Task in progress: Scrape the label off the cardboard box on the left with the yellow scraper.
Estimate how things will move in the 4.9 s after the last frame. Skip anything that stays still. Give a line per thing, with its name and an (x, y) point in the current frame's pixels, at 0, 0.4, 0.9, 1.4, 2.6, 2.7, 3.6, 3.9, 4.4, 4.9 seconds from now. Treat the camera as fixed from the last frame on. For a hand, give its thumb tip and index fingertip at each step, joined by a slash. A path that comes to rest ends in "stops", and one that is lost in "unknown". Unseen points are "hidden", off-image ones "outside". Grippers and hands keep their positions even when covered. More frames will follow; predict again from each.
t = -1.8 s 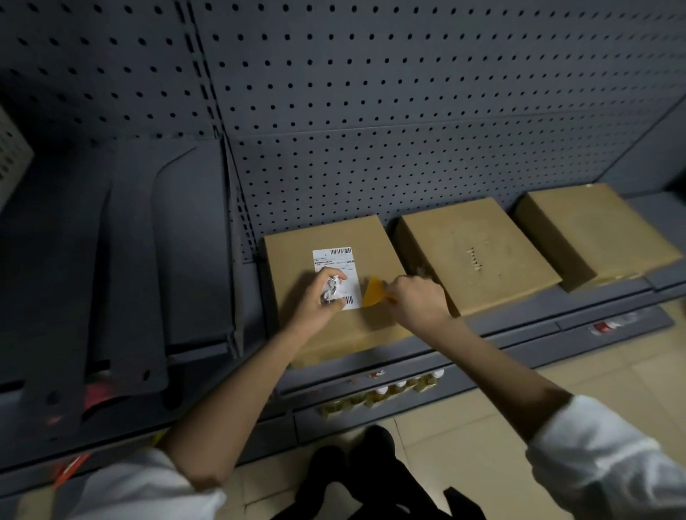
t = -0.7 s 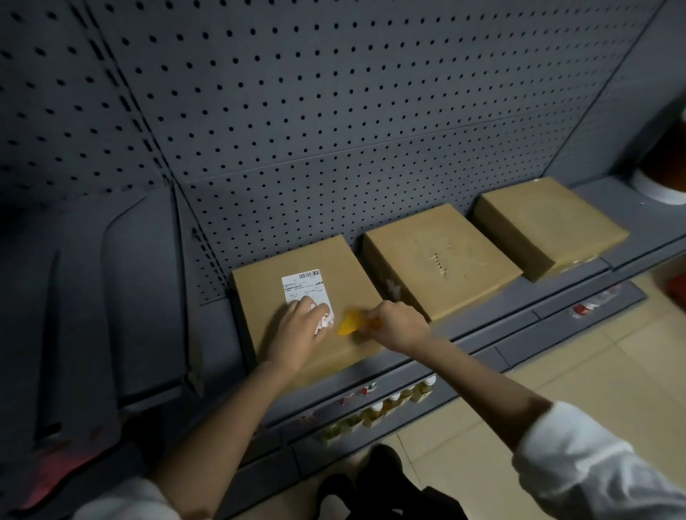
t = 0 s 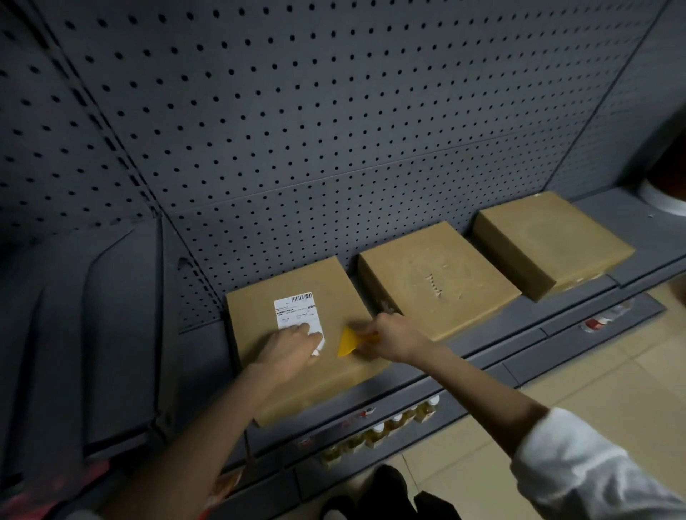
yellow plastic scraper: (350, 341) (350, 340) (352, 339) (346, 340) (359, 329) (359, 329) (358, 326) (347, 318) (327, 321) (341, 321)
crumpled white label scraps: hidden hidden (293, 344) (291, 327) (285, 314) (298, 308) (287, 250) (266, 283) (265, 297) (275, 287)
left hand: (313, 348)/(311, 339) (309, 334)/(304, 335) (309, 360)/(298, 344) (305, 330)/(305, 327) (301, 320)/(298, 320) (312, 311)/(311, 313) (283, 258)/(285, 223) (292, 285)/(250, 248) (272, 286)/(280, 305) (279, 300)/(282, 270)
right hand: (358, 347)/(364, 345) (368, 346)/(362, 345) (361, 343)/(364, 353) (357, 344)/(358, 350) (367, 333)/(380, 342) (366, 332)/(378, 342) (366, 330)/(375, 338) (356, 321)/(357, 325) (336, 324)/(337, 326) (351, 324)/(354, 328)

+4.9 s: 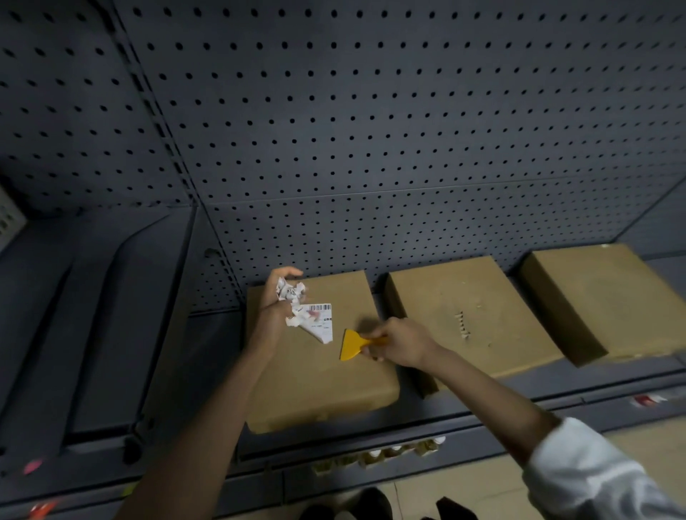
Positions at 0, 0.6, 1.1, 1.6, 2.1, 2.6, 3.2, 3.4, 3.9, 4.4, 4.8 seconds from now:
yellow plastic scraper: (354, 343) (358, 349) (347, 350) (333, 343) (341, 349) (331, 345) (346, 349) (336, 341) (334, 344) (310, 328) (310, 329)
white barcode label: (317, 321) (317, 321) (317, 321) (317, 321) (317, 321) (314, 324) (307, 321) (307, 321) (303, 318) stops
left hand: (293, 311)/(303, 280) (323, 348)/(310, 339) (314, 341)/(311, 342) (310, 341)/(308, 346) (312, 336)/(310, 338) (311, 331)/(310, 335) (305, 335)/(300, 332) (302, 327)/(297, 331) (291, 315)/(289, 321) (291, 312)/(289, 316) (290, 309)/(288, 315)
right hand: (363, 349)/(366, 354) (367, 357)/(360, 340) (354, 357)/(364, 364) (339, 350)/(348, 350) (354, 358)/(355, 348) (347, 353)/(348, 348) (361, 362)/(356, 347) (345, 359)/(347, 340) (347, 360)/(351, 350) (320, 342)/(329, 339) (320, 341)/(327, 338)

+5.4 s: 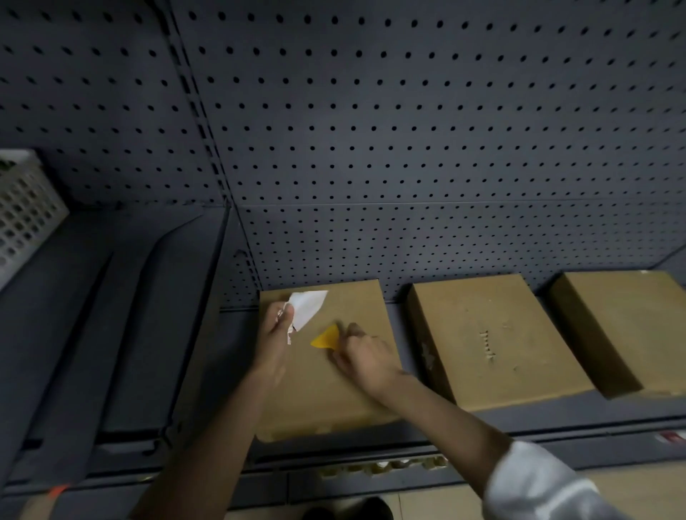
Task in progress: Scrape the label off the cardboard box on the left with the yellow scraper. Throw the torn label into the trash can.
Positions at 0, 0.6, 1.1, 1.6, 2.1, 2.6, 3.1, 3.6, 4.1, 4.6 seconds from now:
yellow plastic scraper: (328, 339) (340, 315) (421, 301) (636, 356) outside outside outside outside outside outside
white barcode label: (305, 308) (303, 301) (387, 290) (551, 351) outside outside outside outside outside outside
crumpled white label scraps: (286, 325) (291, 313) (358, 306) (545, 326) outside outside outside outside hidden hidden
left hand: (288, 303)/(294, 312) (277, 298)/(279, 281) (356, 290)/(363, 289) (558, 332)/(568, 320) outside outside outside outside outside outside
right hand: (338, 349)/(346, 342) (358, 328)/(345, 304) (432, 318)/(424, 295) (647, 380)/(652, 356) outside outside outside outside outside outside

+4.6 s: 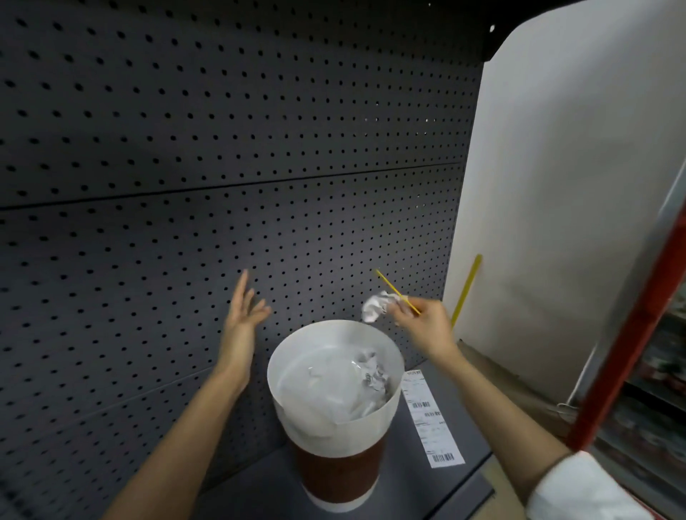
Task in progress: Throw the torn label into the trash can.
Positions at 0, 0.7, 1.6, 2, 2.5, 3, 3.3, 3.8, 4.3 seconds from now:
yellow plastic scraper: (396, 291) (334, 321) (365, 333) (362, 344) (316, 360) (322, 339) (220, 366) outside outside
white barcode label: (378, 306) (328, 351) (346, 387) (333, 397) (333, 400) (325, 385) stops
left hand: (276, 302)/(255, 267) (339, 358)/(336, 345) (352, 375)/(326, 371) (329, 382)/(323, 367) (309, 384)/(311, 380) (281, 356)/(290, 358) (207, 393)/(207, 386) outside outside
right hand: (381, 304)/(397, 327) (322, 366)/(345, 341) (369, 346)/(372, 355) (370, 353)/(371, 365) (318, 387)/(325, 379) (336, 351)/(330, 361) (232, 370)/(238, 362) outside outside

